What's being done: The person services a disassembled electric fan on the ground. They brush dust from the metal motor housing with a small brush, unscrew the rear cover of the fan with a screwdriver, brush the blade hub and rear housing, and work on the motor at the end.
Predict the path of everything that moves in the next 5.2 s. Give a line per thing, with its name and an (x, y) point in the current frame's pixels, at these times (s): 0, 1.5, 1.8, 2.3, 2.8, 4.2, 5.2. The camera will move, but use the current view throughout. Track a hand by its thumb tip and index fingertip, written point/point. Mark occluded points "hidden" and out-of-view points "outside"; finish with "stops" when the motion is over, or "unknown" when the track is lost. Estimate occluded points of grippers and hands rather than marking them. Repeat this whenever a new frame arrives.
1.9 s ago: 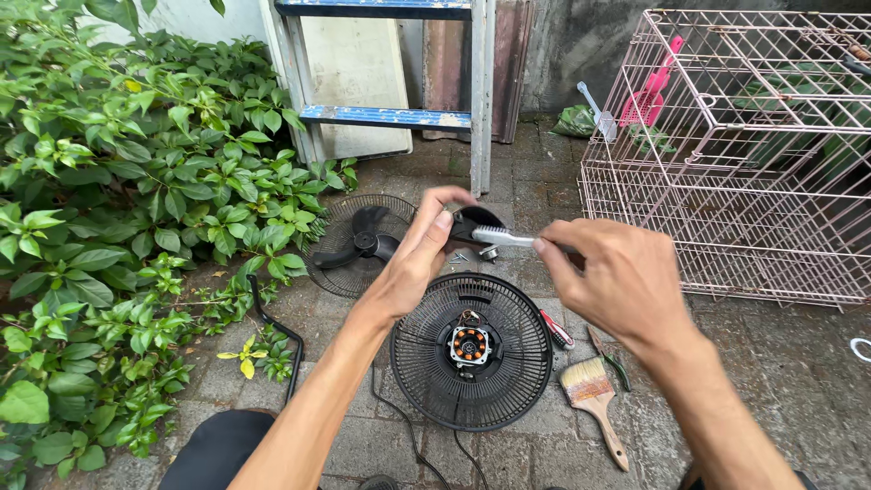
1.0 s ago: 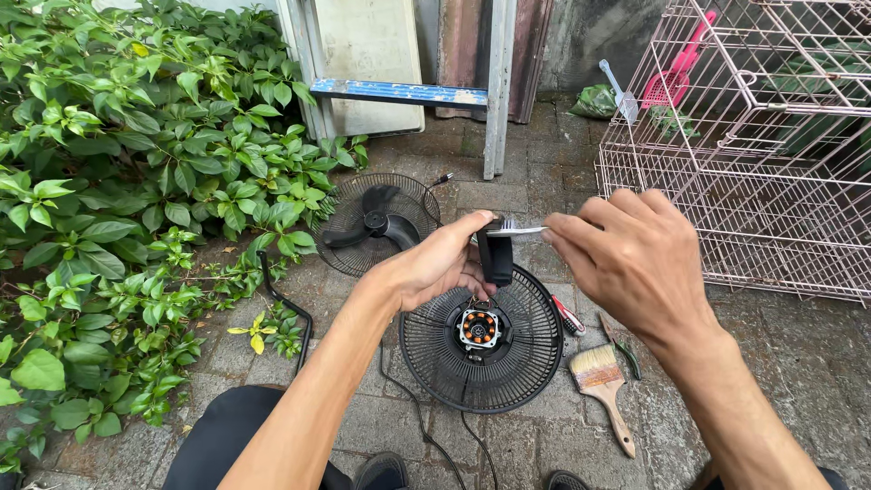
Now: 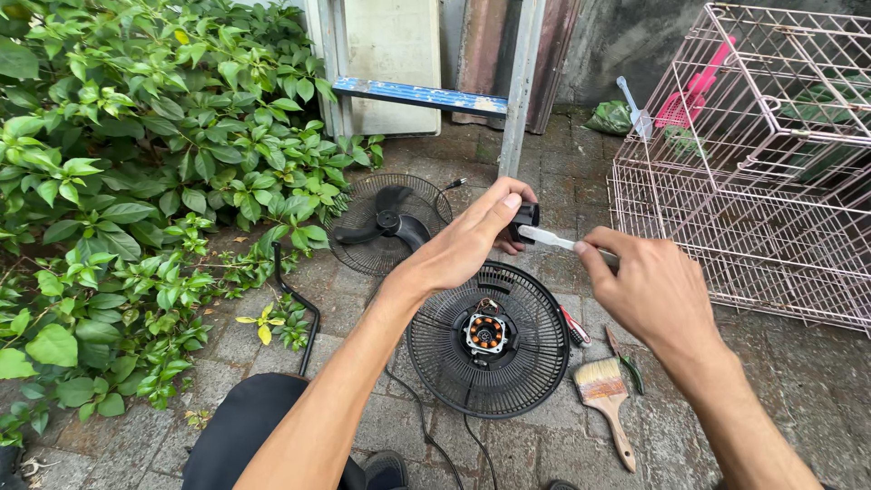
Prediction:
white toothbrush: (566, 244) (598, 227) (582, 236) (585, 226) (582, 229) (597, 226) (622, 228)
left hand: (514, 199)/(531, 209) (533, 268)/(529, 161) (536, 274)/(530, 151) (536, 281)/(523, 148) (533, 283)/(533, 162) (531, 259)/(542, 149) (514, 248)/(540, 198)
right hand: (585, 252)/(590, 253) (619, 233)/(614, 256) (595, 241)/(595, 256) (598, 231)/(599, 226) (599, 235)/(597, 236) (614, 235)/(612, 251) (642, 232)/(636, 247)

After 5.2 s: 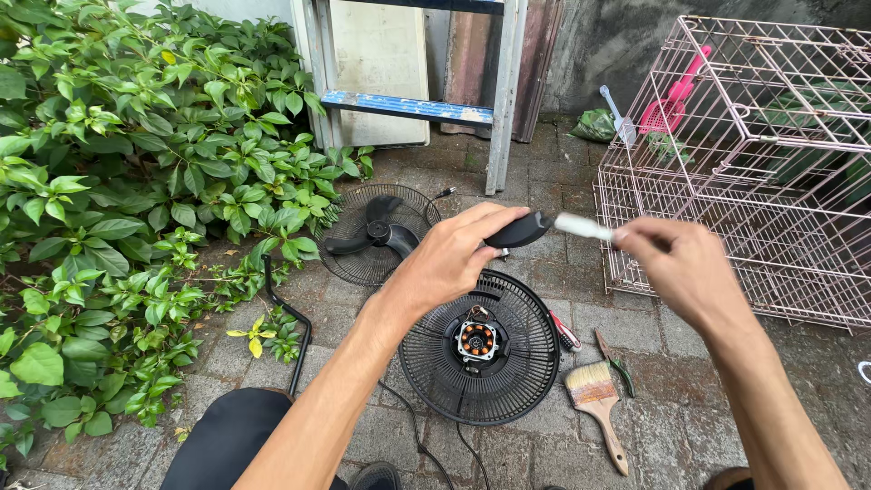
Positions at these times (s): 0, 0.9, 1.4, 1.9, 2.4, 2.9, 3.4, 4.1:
small curved black plastic cover: (520, 230) (509, 217) (485, 205) (500, 214) (496, 209) (500, 205) (499, 211) (510, 215)
white toothbrush: (606, 234) (618, 209) (573, 229) (562, 222) (561, 224) (611, 191) (537, 246) (535, 249)
left hand: (499, 256)/(523, 207) (501, 250)/(504, 175) (480, 204)/(467, 194) (488, 207)/(497, 210) (489, 204)/(498, 200) (490, 201)/(497, 188) (476, 200)/(503, 183) (485, 201)/(519, 187)
right hand: (625, 237)/(619, 252) (633, 220)/(632, 230) (590, 233)/(590, 244) (574, 228)/(579, 227) (579, 227)/(584, 228) (621, 208)/(611, 211) (552, 251)/(552, 248) (557, 253)/(557, 254)

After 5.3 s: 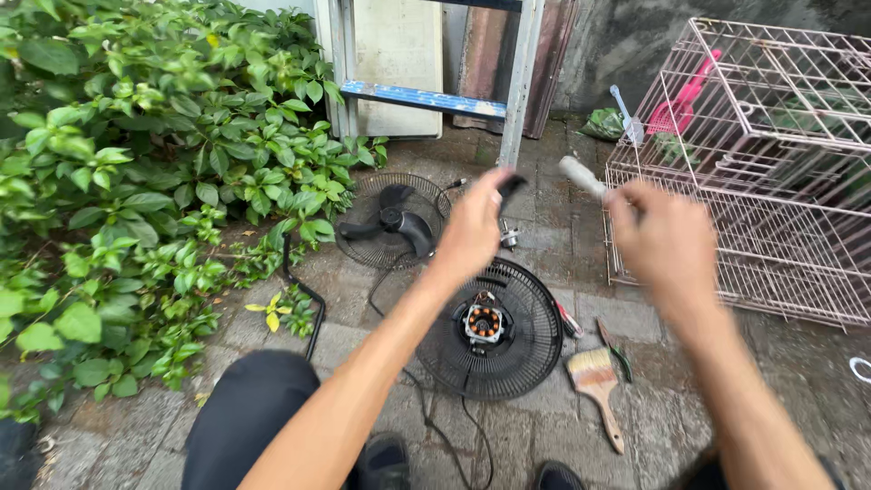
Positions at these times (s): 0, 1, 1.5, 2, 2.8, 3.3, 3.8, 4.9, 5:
small curved black plastic cover: (510, 188) (463, 243) stops
white toothbrush: (599, 189) hidden hidden (657, 291) (533, 319) (508, 302) stops
red-handled screwdriver: (568, 320) (568, 320) (568, 320) (568, 320) (568, 320) (569, 316) (605, 303) (512, 323) (511, 324)
left hand: (495, 189)/(508, 163) (462, 256)/(459, 234) (471, 249)/(463, 239) (464, 381)/(463, 369) (478, 392)/(476, 376) (518, 396)/(510, 387) (500, 372)/(497, 362) (486, 421)/(458, 412) (486, 418)/(459, 411)

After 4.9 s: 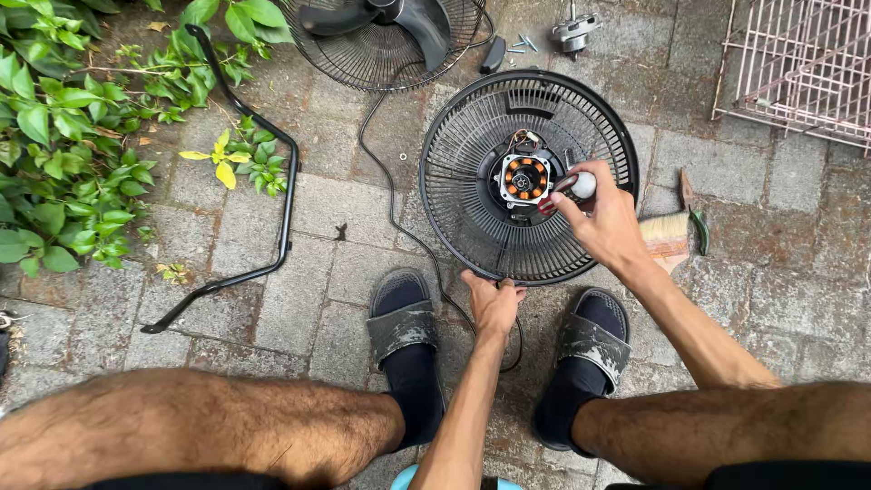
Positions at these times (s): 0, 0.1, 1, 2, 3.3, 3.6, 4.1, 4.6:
red-handled screwdriver: (568, 189) (567, 191) (570, 190) (552, 202) (546, 206) stops
right hand: (556, 198)/(575, 173) (557, 198)/(575, 174) (561, 198)/(580, 175) (540, 206)/(560, 188) (534, 202)/(534, 146) (538, 188)/(552, 156) (534, 195)/(558, 143) (542, 191)/(560, 168)

